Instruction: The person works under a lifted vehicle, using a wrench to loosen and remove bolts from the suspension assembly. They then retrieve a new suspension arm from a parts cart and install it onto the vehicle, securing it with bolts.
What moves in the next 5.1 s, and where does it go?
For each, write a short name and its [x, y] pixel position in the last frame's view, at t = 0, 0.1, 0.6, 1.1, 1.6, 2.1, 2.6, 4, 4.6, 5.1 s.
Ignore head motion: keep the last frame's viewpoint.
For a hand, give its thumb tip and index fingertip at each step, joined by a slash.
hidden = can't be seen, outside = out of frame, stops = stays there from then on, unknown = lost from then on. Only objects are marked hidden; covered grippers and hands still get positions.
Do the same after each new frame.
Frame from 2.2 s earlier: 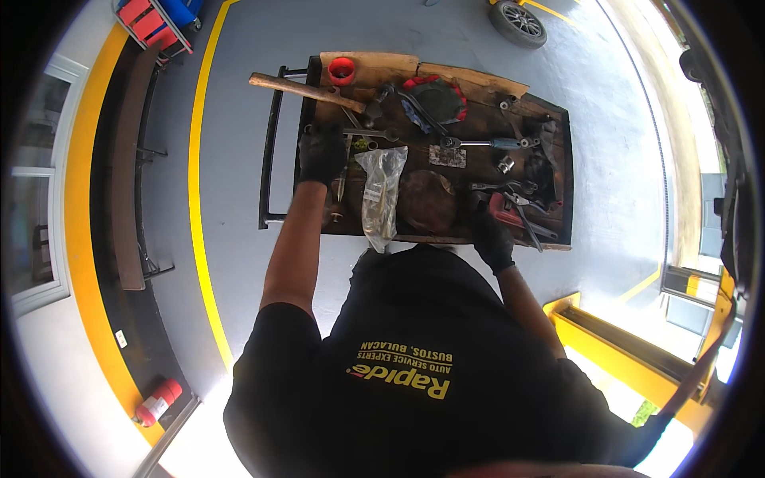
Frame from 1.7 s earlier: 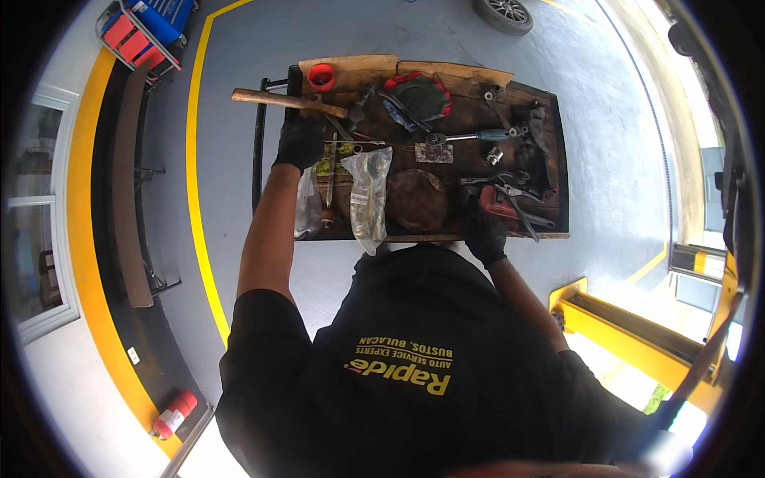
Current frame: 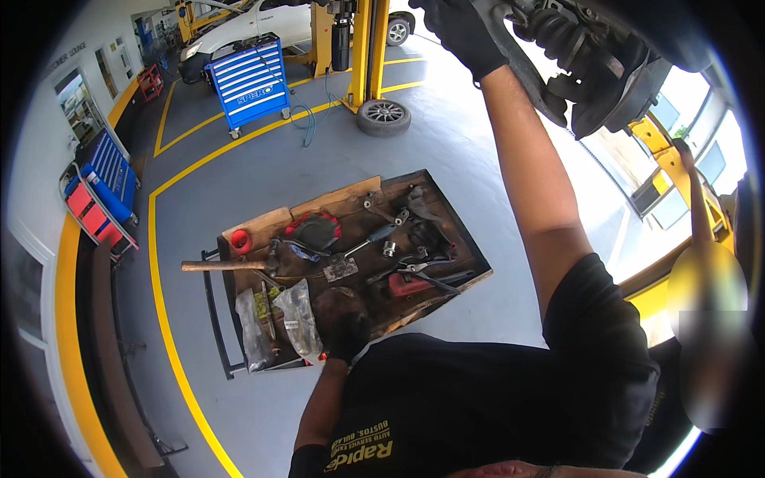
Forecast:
large silver combination wrench: hidden hidden [413, 49] [378, 77] hidden hidden hidden [365, 40] [369, 45] [433, 41]
right hand: [422, 0]/outside [414, 2]/[408, 0] outside/[385, 10] [377, 16]/[355, 30] outside outside outside [356, 24]/[348, 35] outside [435, 20]/[414, 41]

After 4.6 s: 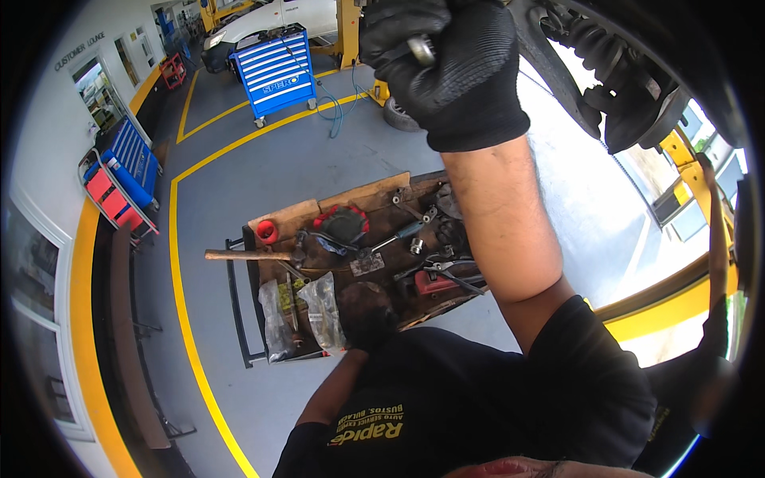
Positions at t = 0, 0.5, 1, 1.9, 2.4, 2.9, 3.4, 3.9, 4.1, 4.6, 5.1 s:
large silver combination wrench: [421, 50] [479, 49] [538, 28] [480, 35] [439, 59] [522, 24] [522, 10] [501, 22] [407, 39] [503, 36] [516, 6]
right hand: outside [483, 29]/[460, 48] [530, 31]/[535, 21] [472, 40]/[465, 40] [436, 53]/[423, 75] [509, 35]/[518, 29] [519, 16]/[529, 13] [492, 26]/[497, 33] [411, 23]/[411, 54] [500, 36]/[491, 34] [516, 9]/[523, 3]

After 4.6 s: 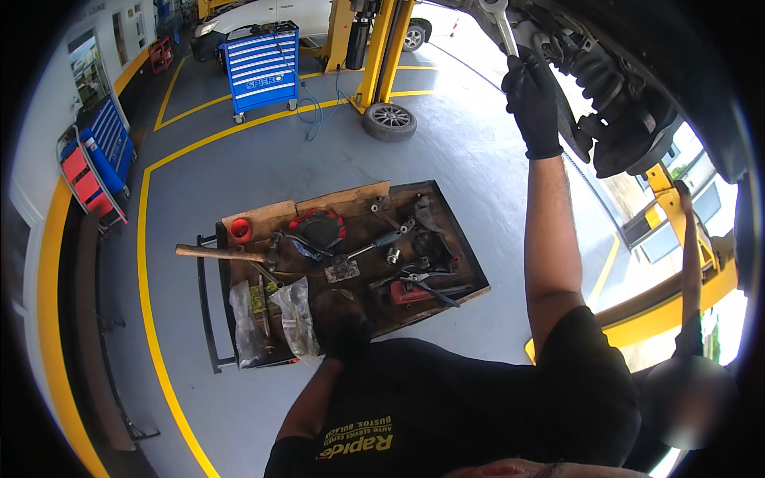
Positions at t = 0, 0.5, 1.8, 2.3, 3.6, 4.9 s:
large silver combination wrench: [513, 57] [530, 32] [412, 43] [518, 46] [437, 67] [487, 45]
left hand: [369, 325]/[362, 329] [370, 325]/[363, 325] [369, 326]/[363, 328] [369, 326]/[361, 325] [364, 320]/[353, 305] [304, 193]/[300, 190]
right hand: [512, 57]/[501, 54] [530, 34]/[536, 29] [432, 31]/[418, 32] [522, 47]/[518, 38] [447, 61]/[423, 65] [492, 48]/[474, 59]

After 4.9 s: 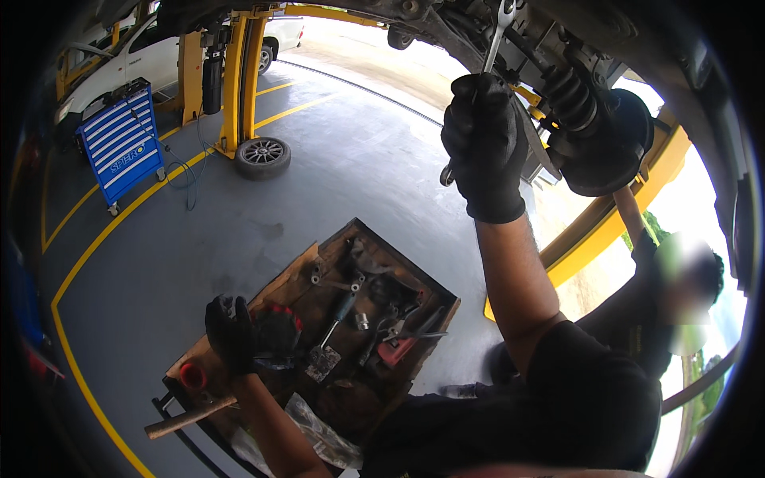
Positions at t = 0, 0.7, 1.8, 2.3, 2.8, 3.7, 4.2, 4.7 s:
large silver combination wrench: [484, 81] [543, 61] [546, 82] [534, 58] [518, 69] [567, 88] [561, 81] [479, 110]
right hand: [499, 89]/[459, 98] [533, 67]/[532, 54] [546, 87]/[536, 85] [530, 63]/[531, 48] [508, 71]/[500, 76] [563, 94]/[552, 97] [547, 85]/[544, 77] [506, 105]/[450, 104]

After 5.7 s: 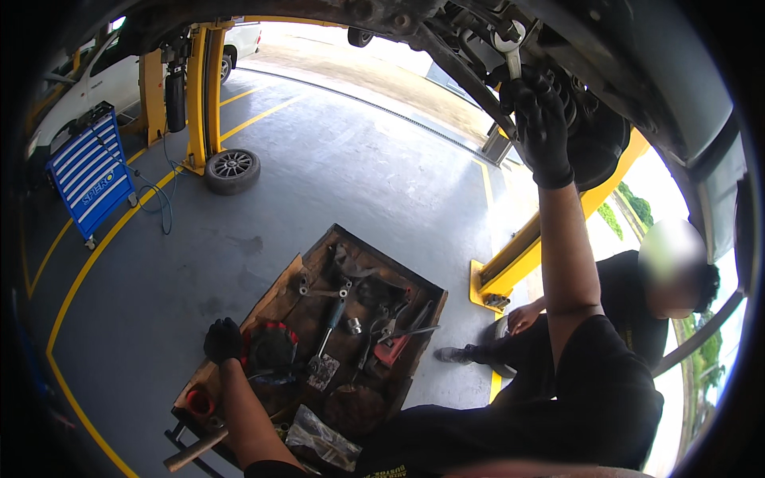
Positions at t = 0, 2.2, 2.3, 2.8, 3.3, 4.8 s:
large silver combination wrench: [518, 86] [476, 141] [502, 126] [502, 83] [405, 146] [354, 56]
left hand: [224, 320]/[225, 328] [228, 324]/[228, 329] [229, 321]/[229, 328] [228, 317]/[224, 317] [314, 112]/[300, 59] [419, 30]/outside
right hand: [519, 92]/[507, 81] [488, 132]/[450, 134] [511, 113]/[486, 109] [503, 80]/[488, 73] [470, 124]/[422, 130] [451, 45]/[426, 34]

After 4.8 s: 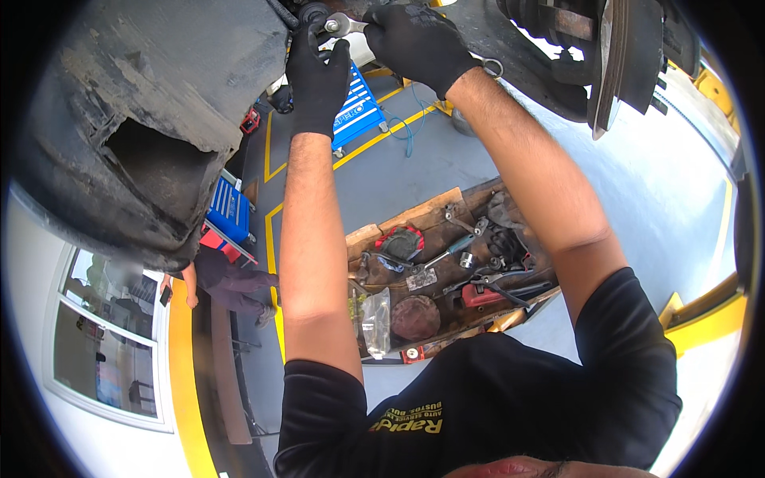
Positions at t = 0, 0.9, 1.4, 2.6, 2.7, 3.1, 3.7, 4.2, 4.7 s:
large silver combination wrench: [406, 38] [382, 65] [406, 48] [336, 118] [364, 140] [416, 278] [413, 287] stops
smaller silver combination wrench: hidden hidden hidden [355, 289] [355, 289] [355, 289] [368, 286] [355, 288] [398, 144]
left hand: [342, 43]/[324, 22] [349, 64]/[322, 19] [354, 55]/[333, 18] [337, 62]/[319, 12] [342, 74]/[322, 24] [337, 262]/[336, 258] [378, 271]/[374, 273] [357, 284]/[358, 289] [409, 240]/[399, 223]
right hand: [375, 31]/[377, 25] [381, 66]/[378, 75] [372, 34]/[381, 30] [329, 63]/[324, 63] [341, 90]/[337, 94] [417, 282]/[419, 286] [478, 313]/[467, 312] [442, 311]/[433, 304] [390, 136]/[384, 138]

